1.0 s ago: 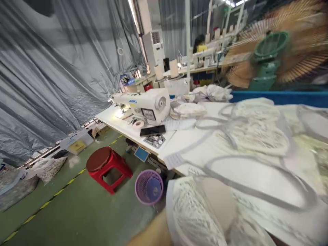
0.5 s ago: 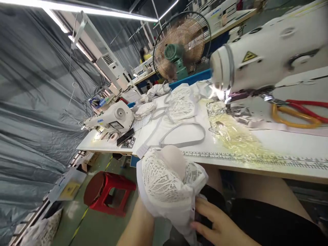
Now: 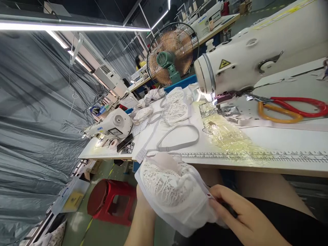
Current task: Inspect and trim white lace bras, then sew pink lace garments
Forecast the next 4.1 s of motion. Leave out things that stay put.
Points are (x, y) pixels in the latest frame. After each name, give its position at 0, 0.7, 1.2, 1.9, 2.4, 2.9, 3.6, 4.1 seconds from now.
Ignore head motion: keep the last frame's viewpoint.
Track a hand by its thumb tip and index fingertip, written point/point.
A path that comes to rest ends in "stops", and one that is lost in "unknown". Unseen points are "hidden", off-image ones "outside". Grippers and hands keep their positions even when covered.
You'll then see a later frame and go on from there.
white lace bra: (174, 193) (215, 209) (212, 221) (193, 202) (188, 201) (199, 203) (201, 208) (201, 210)
left hand: (150, 172)/(168, 166) (182, 225)/(184, 218) (211, 219)/(212, 210) (176, 197)/(175, 197) (175, 210)/(177, 209) (188, 231)/(185, 230) (194, 239)/(189, 237) (189, 229)/(186, 229)
right hand: (209, 199)/(211, 211) (219, 205)/(231, 218) unknown

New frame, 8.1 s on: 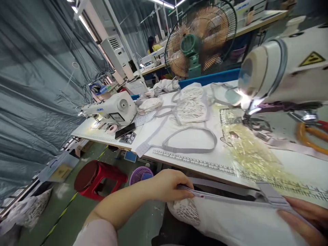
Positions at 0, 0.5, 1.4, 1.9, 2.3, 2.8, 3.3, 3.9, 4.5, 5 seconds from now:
white lace bra: (231, 215) (208, 159) (218, 136) (218, 134) (220, 144) (220, 142) (222, 144) (220, 143) (216, 138) (217, 138)
left hand: (193, 198)/(193, 194) (176, 142)/(177, 141) (191, 153)/(194, 153) (192, 146)/(196, 146) (206, 165)/(209, 163) (198, 159)/(204, 157) (198, 161)/(206, 158) (201, 166)/(206, 159) (198, 161)/(205, 155) (196, 160)/(204, 155)

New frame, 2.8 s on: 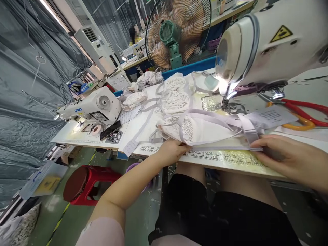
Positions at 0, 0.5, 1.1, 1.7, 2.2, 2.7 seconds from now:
left hand: (184, 150)/(190, 148) (184, 153)/(192, 148) (187, 157)/(191, 150) (184, 153)/(190, 146) (182, 153)/(189, 145) (185, 150)/(190, 148)
right hand: (254, 152)/(252, 150) (257, 158)/(255, 153) (259, 158)/(253, 152) (281, 146)/(263, 144) (286, 150)/(268, 150) (262, 152)/(254, 135)

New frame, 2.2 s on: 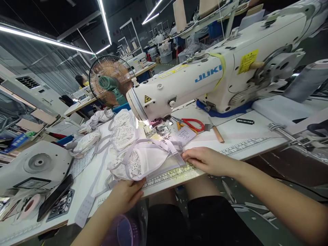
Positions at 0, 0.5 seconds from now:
right hand: (192, 160)/(186, 163) (185, 165)/(177, 152)

